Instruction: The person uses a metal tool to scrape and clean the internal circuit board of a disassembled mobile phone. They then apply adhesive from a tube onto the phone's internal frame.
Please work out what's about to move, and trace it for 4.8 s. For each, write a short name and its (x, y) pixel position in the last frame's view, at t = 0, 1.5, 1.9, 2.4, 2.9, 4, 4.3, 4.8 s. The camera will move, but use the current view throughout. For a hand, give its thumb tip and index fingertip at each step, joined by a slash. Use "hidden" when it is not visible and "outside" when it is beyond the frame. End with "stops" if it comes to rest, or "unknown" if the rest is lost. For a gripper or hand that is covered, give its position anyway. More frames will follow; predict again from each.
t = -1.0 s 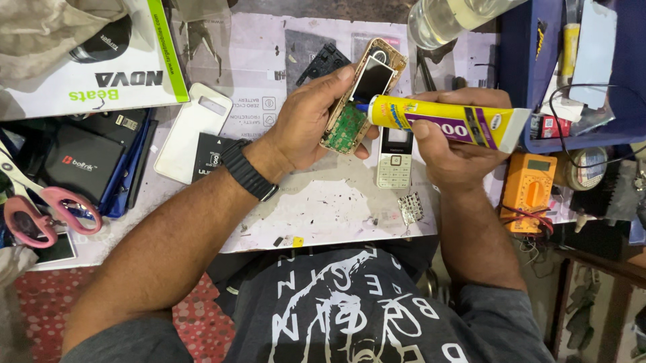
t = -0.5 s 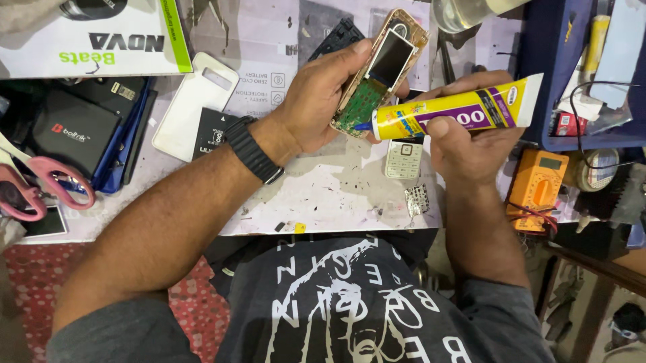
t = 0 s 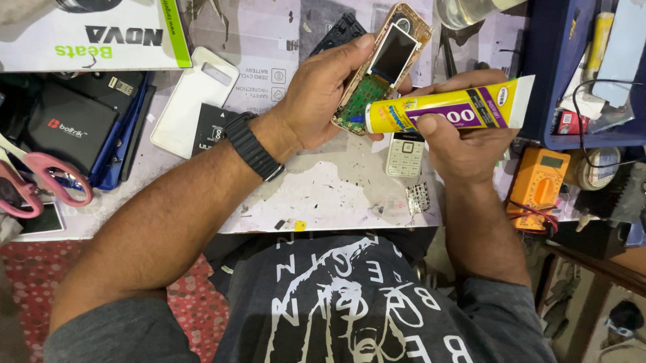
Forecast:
yellow and purple adhesive tube: (445, 111) (457, 101) (464, 96) (489, 92) (465, 95) (477, 94) (476, 94) (460, 103)
right hand: (424, 113)/(450, 88) (435, 103)/(464, 79) (442, 97)/(473, 77) (469, 91)/(503, 70) (445, 95)/(477, 73) (455, 93)/(488, 70) (458, 93)/(490, 74) (438, 102)/(470, 84)

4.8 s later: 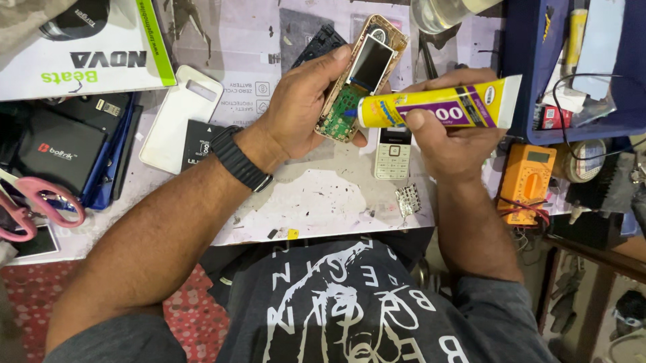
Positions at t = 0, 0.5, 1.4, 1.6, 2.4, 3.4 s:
yellow and purple adhesive tube: (436, 107) (436, 107) (425, 119) (425, 118) (436, 119) (440, 118)
right hand: (415, 107)/(444, 89) (417, 105)/(445, 83) (402, 122)/(427, 94) (403, 120)/(427, 95) (416, 122)/(438, 96) (417, 120)/(440, 93)

